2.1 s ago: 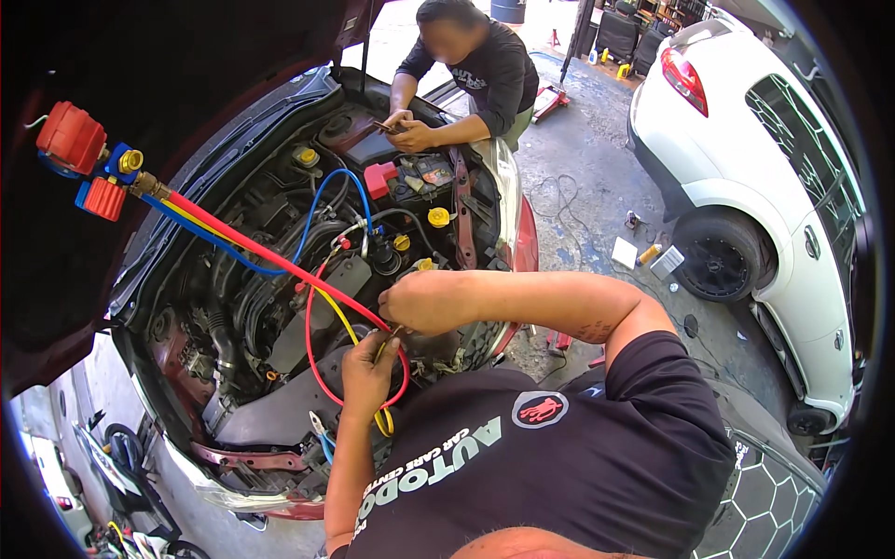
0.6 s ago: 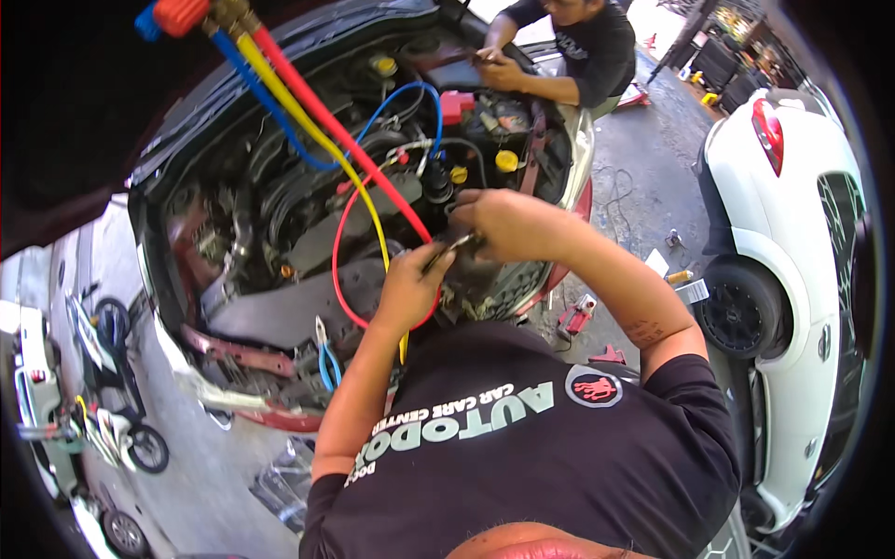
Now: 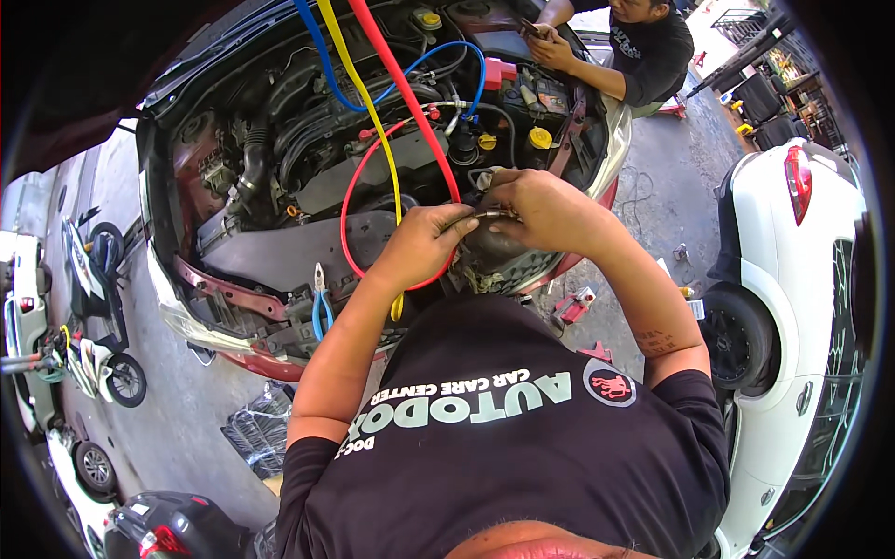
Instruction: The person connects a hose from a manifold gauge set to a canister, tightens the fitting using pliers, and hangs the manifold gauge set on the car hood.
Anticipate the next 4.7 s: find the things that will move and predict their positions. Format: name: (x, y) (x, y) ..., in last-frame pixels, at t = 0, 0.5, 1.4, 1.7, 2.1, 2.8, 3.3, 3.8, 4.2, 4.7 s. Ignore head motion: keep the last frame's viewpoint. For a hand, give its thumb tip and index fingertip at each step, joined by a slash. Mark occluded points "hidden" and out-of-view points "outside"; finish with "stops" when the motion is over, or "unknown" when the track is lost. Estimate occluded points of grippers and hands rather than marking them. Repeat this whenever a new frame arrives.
dark canister with brass valve: (496, 240) (486, 248) (489, 249) (497, 259) (493, 253) (491, 243) (485, 264) (486, 264) (491, 253) (494, 262)
yellow charging hose: (397, 203) (404, 197) (402, 193) (390, 194) (383, 193) (397, 195) (421, 201) (419, 203) (418, 193) (413, 200)
left hand: (475, 226)/(473, 220) (474, 234)/(473, 227) (477, 233)/(481, 220) (491, 232)/(490, 222) (491, 224)/(489, 217) (477, 238)/(471, 233) (472, 246)/(474, 238) (471, 245)/(473, 237) (473, 229)/(472, 218) (478, 243)/(478, 231)
right hand: (505, 229)/(494, 207) (491, 238)/(502, 222) (498, 234)/(507, 211) (508, 226)/(509, 215) (504, 217)/(509, 207) (496, 238)/(500, 223) (495, 251)/(494, 236) (490, 246)/(498, 236) (498, 233)/(501, 222) (501, 243)/(504, 233)

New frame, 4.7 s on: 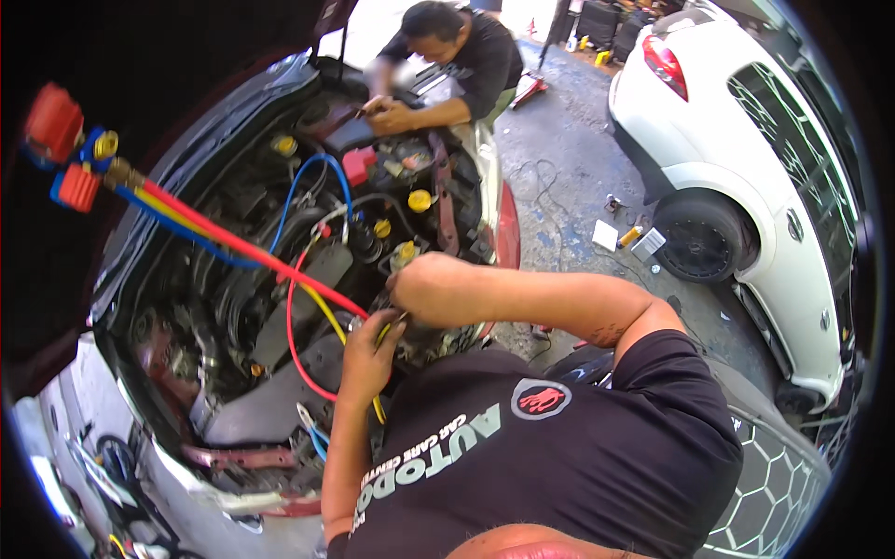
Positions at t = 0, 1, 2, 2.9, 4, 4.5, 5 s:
left hand: (402, 325)/(398, 315) (395, 316)/(387, 307) (400, 314)/(396, 320) (392, 312)/(391, 328) (391, 319)/(397, 335) (393, 320)/(394, 338) (386, 326)/(379, 319)
right hand: (420, 314)/(419, 304) (422, 300)/(415, 297) (411, 302)/(409, 292) (407, 303)/(401, 295) (411, 316)/(405, 306) (405, 310)/(394, 301) (404, 309)/(399, 300)

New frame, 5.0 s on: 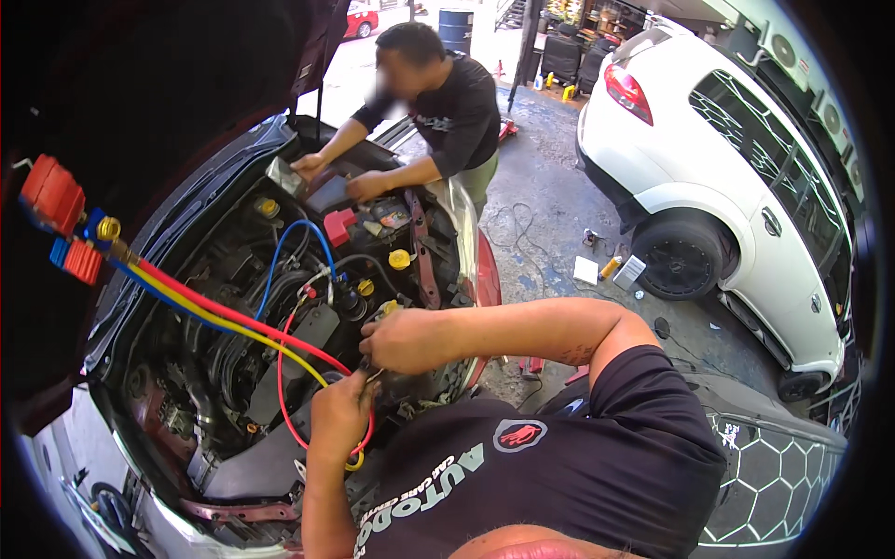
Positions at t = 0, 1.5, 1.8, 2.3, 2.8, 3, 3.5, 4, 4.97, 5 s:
blue-handled pliers: (301, 471) (301, 471) (301, 471) (301, 471) (301, 471) (301, 471) (301, 471) (301, 471) (313, 485) (313, 484)
dark canister with brass valve: (399, 383) (405, 384) (399, 383) (398, 386) (403, 383) (402, 382) (406, 385) (411, 387) (381, 362) (380, 361)
yellow charging hose: (310, 372) (317, 380) (306, 369) (315, 378) (321, 367) (318, 365) (318, 371) (318, 371) (364, 406) (364, 406)
left hand: (375, 384)/(368, 378) (381, 383)/(386, 404) (382, 388)/(374, 386) (375, 379)/(376, 400) (383, 387)/(376, 388) (381, 387)/(372, 379) (387, 385)/(376, 383) (390, 397)/(380, 391) (328, 490)/(304, 494) (327, 491)/(306, 496)
right hand: (391, 368)/(386, 359) (407, 373)/(401, 367) (399, 372)/(395, 364) (396, 375)/(390, 370) (403, 369)/(392, 366) (402, 365)/(397, 361) (401, 376)/(398, 364) (408, 385)/(402, 374) (373, 382)/(368, 369) (373, 382)/(368, 370)

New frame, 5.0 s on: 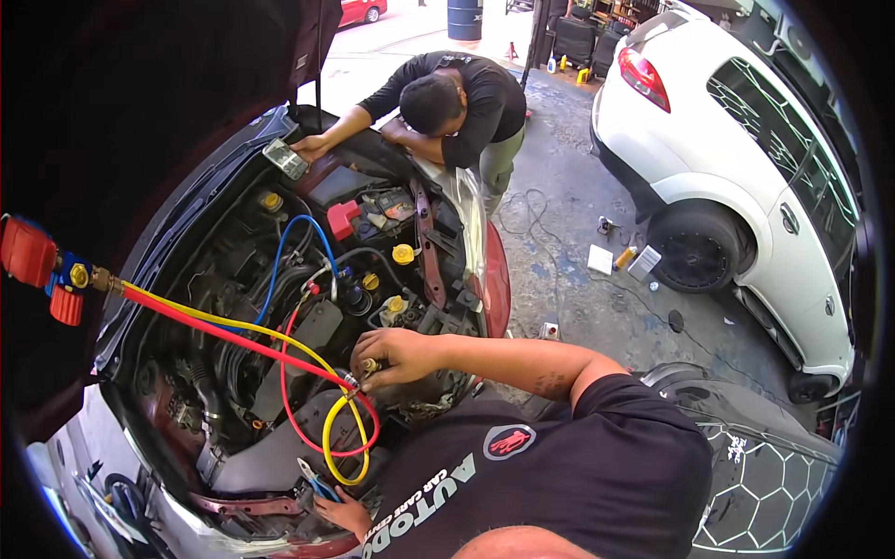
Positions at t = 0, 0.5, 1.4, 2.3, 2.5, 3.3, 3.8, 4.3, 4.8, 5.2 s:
blue-handled pliers: (319, 482) (296, 487) (317, 404) (332, 344) (323, 340) (329, 341) (328, 361) (321, 367) stops
dark canister with brass valve: (376, 369) (374, 365) (379, 363) (379, 369) (374, 363) (379, 381) (388, 395) (386, 399) stops
left hand: (334, 488)/(313, 493) (295, 498)/(294, 488) (321, 437)/(300, 428) (320, 353)/(299, 334) (282, 329)/(274, 320) (297, 297)/(306, 302) (292, 290)/(309, 308) (265, 310)/(297, 319) (268, 320)/(296, 329) (294, 318)/(301, 324)
right hand: (369, 391)/(365, 378) (364, 384)/(359, 365) (374, 389)/(359, 360) (375, 399)/(364, 372) (369, 390)/(361, 363) (371, 406)/(360, 371) (394, 416)/(363, 378) stops

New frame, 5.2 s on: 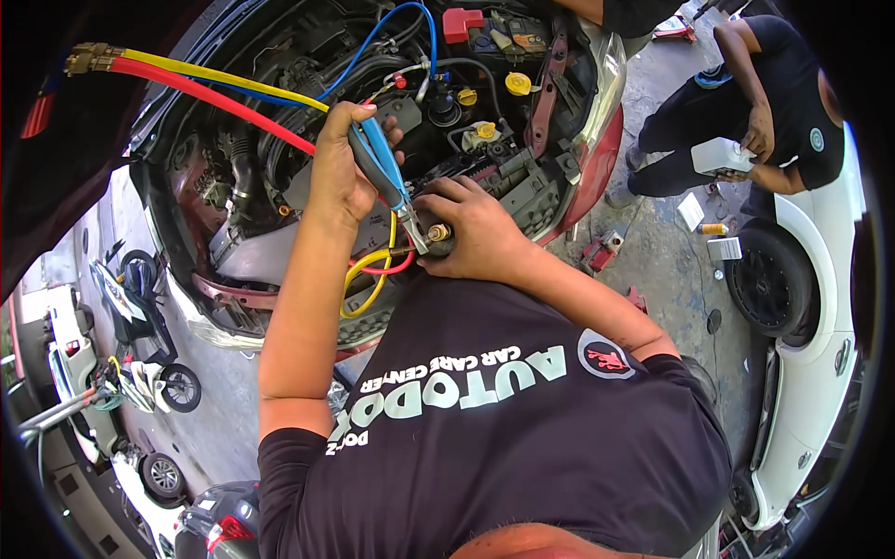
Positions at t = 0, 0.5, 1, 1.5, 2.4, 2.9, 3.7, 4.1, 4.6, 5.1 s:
blue-handled pliers: (385, 175) (386, 178) (372, 183) (272, 273) (304, 285) (233, 335) (233, 335) (233, 335) (233, 335) hidden
dark canister with brass valve: (436, 238) (437, 245) (436, 242) (448, 239) (450, 248) (456, 232) (478, 225) (470, 225) (460, 228) (446, 243)
left hand: (365, 102)/(372, 112) (363, 121)/(372, 111) (326, 119)/(357, 115) (181, 292)/(212, 186) (358, 274)/(337, 257) (283, 154)/(260, 144) outside/(147, 52) outside/(152, 48) outside/(153, 54) (188, 38)/(129, 54)
right hand: (434, 258)/(422, 206) (436, 261)/(425, 206) (438, 269)/(418, 212) (446, 266)/(432, 206) (441, 252)/(435, 215) (452, 235)/(446, 201) (468, 232)/(467, 194) (469, 233)/(462, 196) (456, 236)/(450, 199) (439, 264)/(428, 219)

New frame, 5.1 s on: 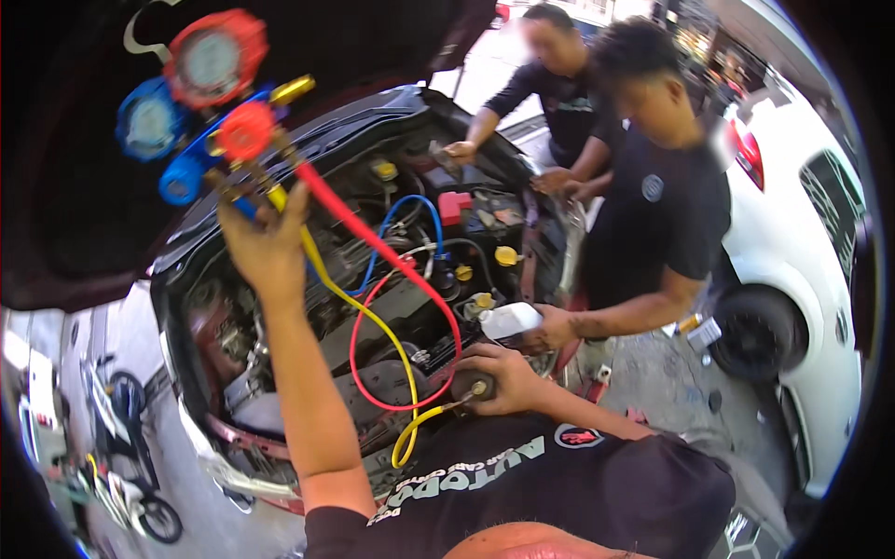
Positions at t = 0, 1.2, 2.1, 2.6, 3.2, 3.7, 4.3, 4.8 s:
blue-handled pliers: hidden (312, 445) (415, 405) (408, 386) (414, 380) (414, 381) (419, 368) (417, 363)
dark canister with brass valve: (475, 387) (470, 380) (465, 369) (466, 367) (471, 371) (474, 374) stops
red and blue manifold gauge set: (217, 123) (174, 121) stops
left hand: (306, 188)/(242, 172) (324, 436)/(316, 434) (402, 419)/(420, 408) (407, 416)/(398, 408) (398, 409)/(395, 395) (400, 412)/(395, 395) (383, 380)/(385, 345) (385, 376)/(396, 335)
right hand: (470, 405)/(460, 369) (463, 396)/(457, 362) (454, 374)/(451, 356) (453, 378)/(453, 356) (460, 388)/(454, 358) (464, 387)/(456, 362) (466, 389)/(458, 369) (471, 397)/(448, 357)

